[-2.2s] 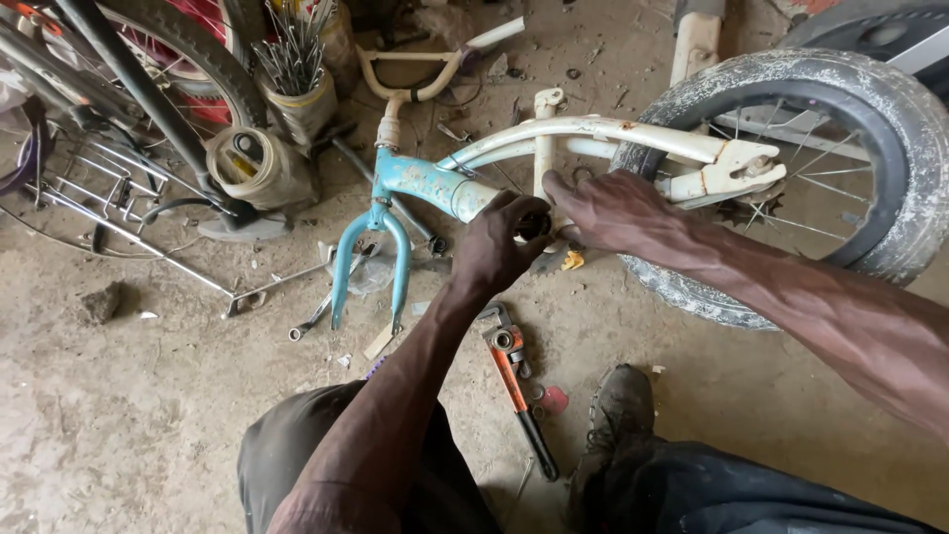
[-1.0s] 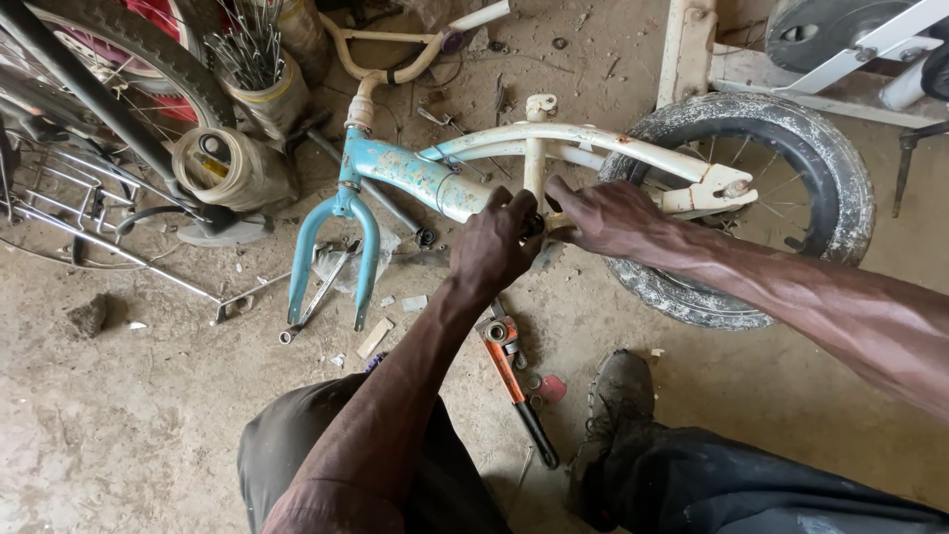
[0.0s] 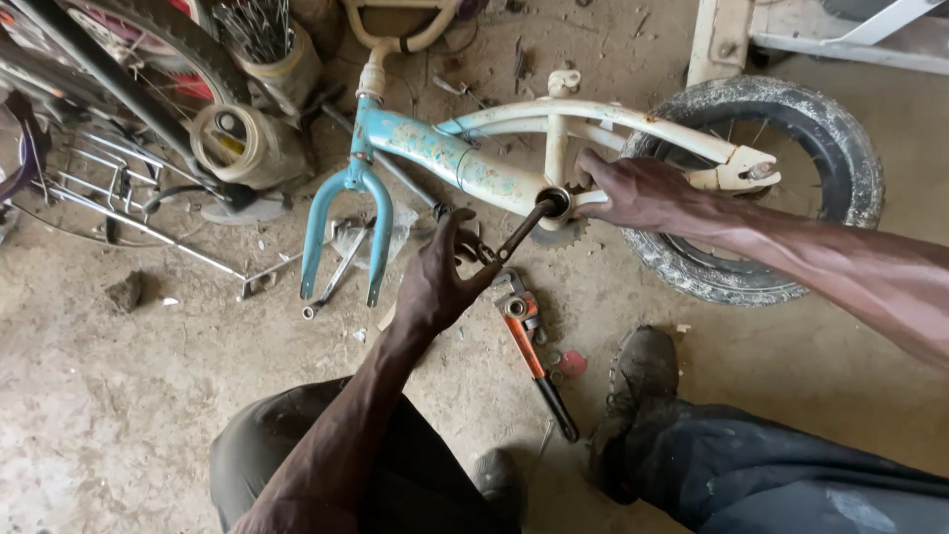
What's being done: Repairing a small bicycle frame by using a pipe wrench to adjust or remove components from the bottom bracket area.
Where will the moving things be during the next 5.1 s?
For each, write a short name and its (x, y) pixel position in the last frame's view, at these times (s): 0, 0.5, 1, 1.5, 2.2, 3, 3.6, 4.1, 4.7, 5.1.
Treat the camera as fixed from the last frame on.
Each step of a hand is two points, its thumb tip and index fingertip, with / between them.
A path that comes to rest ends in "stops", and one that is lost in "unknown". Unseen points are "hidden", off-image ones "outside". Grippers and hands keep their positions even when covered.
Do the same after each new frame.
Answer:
small blue and white bicycle frame: (501, 181) (499, 177) (485, 171) (503, 192) (505, 180) (488, 179) (481, 161) (493, 159) (493, 176) (482, 191)
one-piece crank with chainring and yellow pedal: (544, 212) (544, 212) (544, 212) (544, 212) (544, 212) (525, 217) (536, 196) (563, 216) (577, 231) (565, 230)
ball bearing ring: (483, 255) (466, 238) (480, 199) (555, 329) hidden hidden hidden hidden hidden hidden
left hand: (492, 272)/(471, 218) (483, 257)/(447, 181) (505, 250)/(430, 131) (575, 344)/(567, 297) (547, 300)/(522, 267) (508, 247)/(503, 244) (513, 215)/(528, 189) (564, 188)/(568, 184) (560, 186)/(557, 186) (588, 250)/(561, 215)
right hand: (584, 212)/(589, 182) (583, 213)/(584, 176) (570, 210)/(565, 172) (592, 191)/(606, 202) (598, 203)/(569, 196) (589, 192)/(598, 195) (583, 168)/(606, 152) (638, 164)/(661, 144) (640, 150)/(653, 136) (634, 178)/(678, 138)

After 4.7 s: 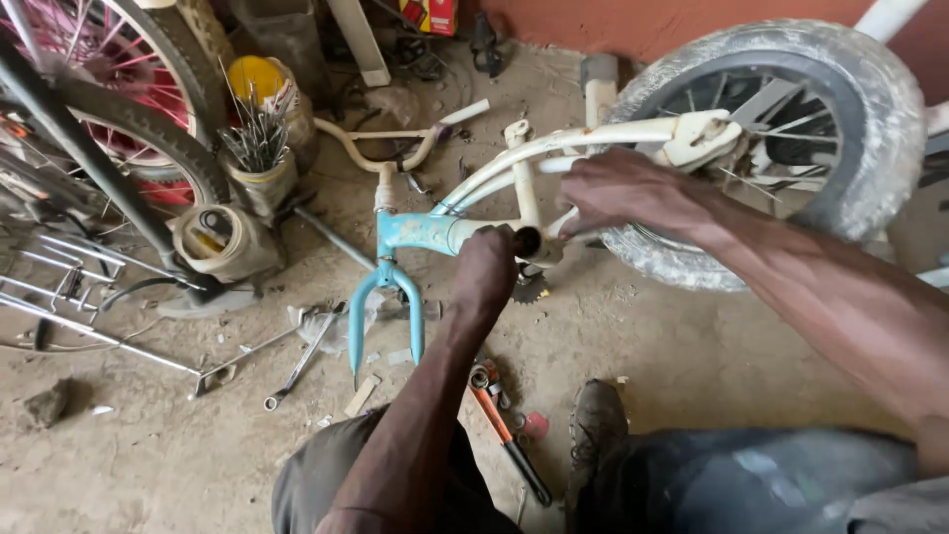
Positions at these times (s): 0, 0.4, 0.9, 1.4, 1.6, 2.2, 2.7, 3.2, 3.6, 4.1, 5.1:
small blue and white bicycle frame: (472, 233) (414, 282) (400, 283) (430, 227) (484, 215) (491, 236) (410, 264) stops
one-piece crank with chainring and yellow pedal: (528, 279) (522, 278) (548, 272) (568, 314) (565, 310) (443, 190) (448, 170) (461, 181) (508, 191) (481, 217) (468, 220)
left hand: (511, 252)/(508, 252) (536, 301)/(512, 276) (567, 275)/(559, 265) (589, 339)/(582, 328) (595, 337)/(579, 333) (466, 185)/(467, 200) (471, 156)/(467, 169) (506, 164)/(499, 161) (525, 190)/(514, 187) (512, 194)/(499, 193) (470, 181)/(473, 178)
right hand: (564, 220)/(572, 213) (563, 239)/(587, 214) (553, 237)/(574, 211) (573, 219)/(584, 205) (591, 225)/(597, 214) (597, 273)/(585, 255) (568, 209)/(562, 202) (539, 206)/(529, 182) (542, 216)/(530, 189) (551, 188)/(534, 165) (503, 215)/(499, 196)

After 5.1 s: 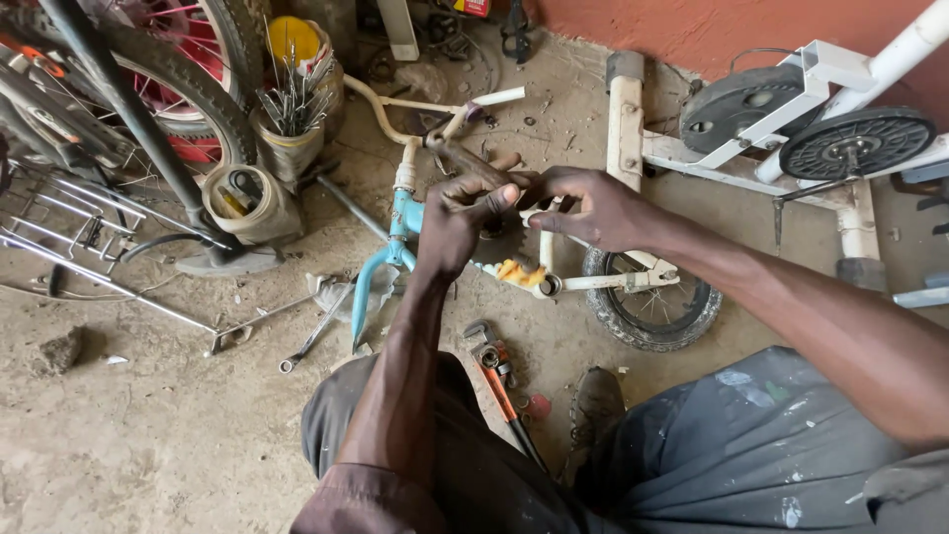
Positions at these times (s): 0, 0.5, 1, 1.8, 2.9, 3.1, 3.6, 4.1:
one-piece crank with chainring and yellow pedal: (501, 223) (488, 234) (513, 214) (515, 205) (490, 178) (487, 177) (407, 195) (332, 383)
left hand: (519, 189)/(518, 186) (468, 168)/(500, 177) (443, 154)/(489, 150) (453, 190)/(492, 175) (443, 159)/(471, 158) (441, 161)/(465, 158) (350, 183)/(397, 181) (301, 388)/(330, 387)
right hand: (538, 221)/(531, 202) (533, 238)/(522, 243) (553, 214)/(538, 228) (603, 245)/(587, 266) (554, 287)/(558, 264) (553, 288)/(558, 258) (509, 225)/(506, 215) (386, 290)/(381, 285)

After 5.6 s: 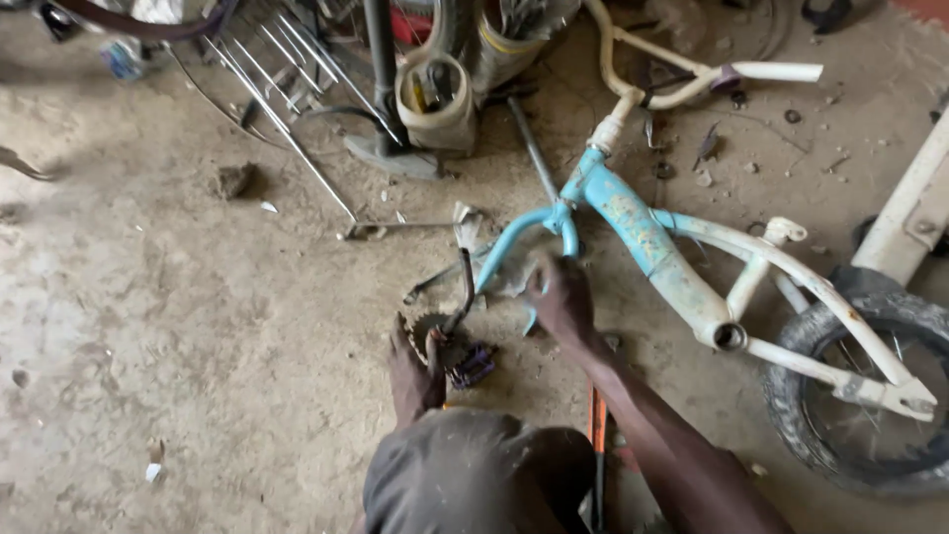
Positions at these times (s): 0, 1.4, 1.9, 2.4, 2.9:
one-piece crank with chainring and yellow pedal: (439, 337) (457, 359) stops
flat dark metal bar tool: hidden (622, 290) (641, 296) (615, 258) outside
left hand: (435, 334)/(400, 317) (728, 442)/(700, 413) (722, 400)/(683, 364) (737, 380)/(708, 344) (788, 322)/(825, 243)
right hand: (537, 287)/(532, 265) (592, 305)/(592, 280) (661, 322)/(664, 307) (601, 288)/(615, 268) outside

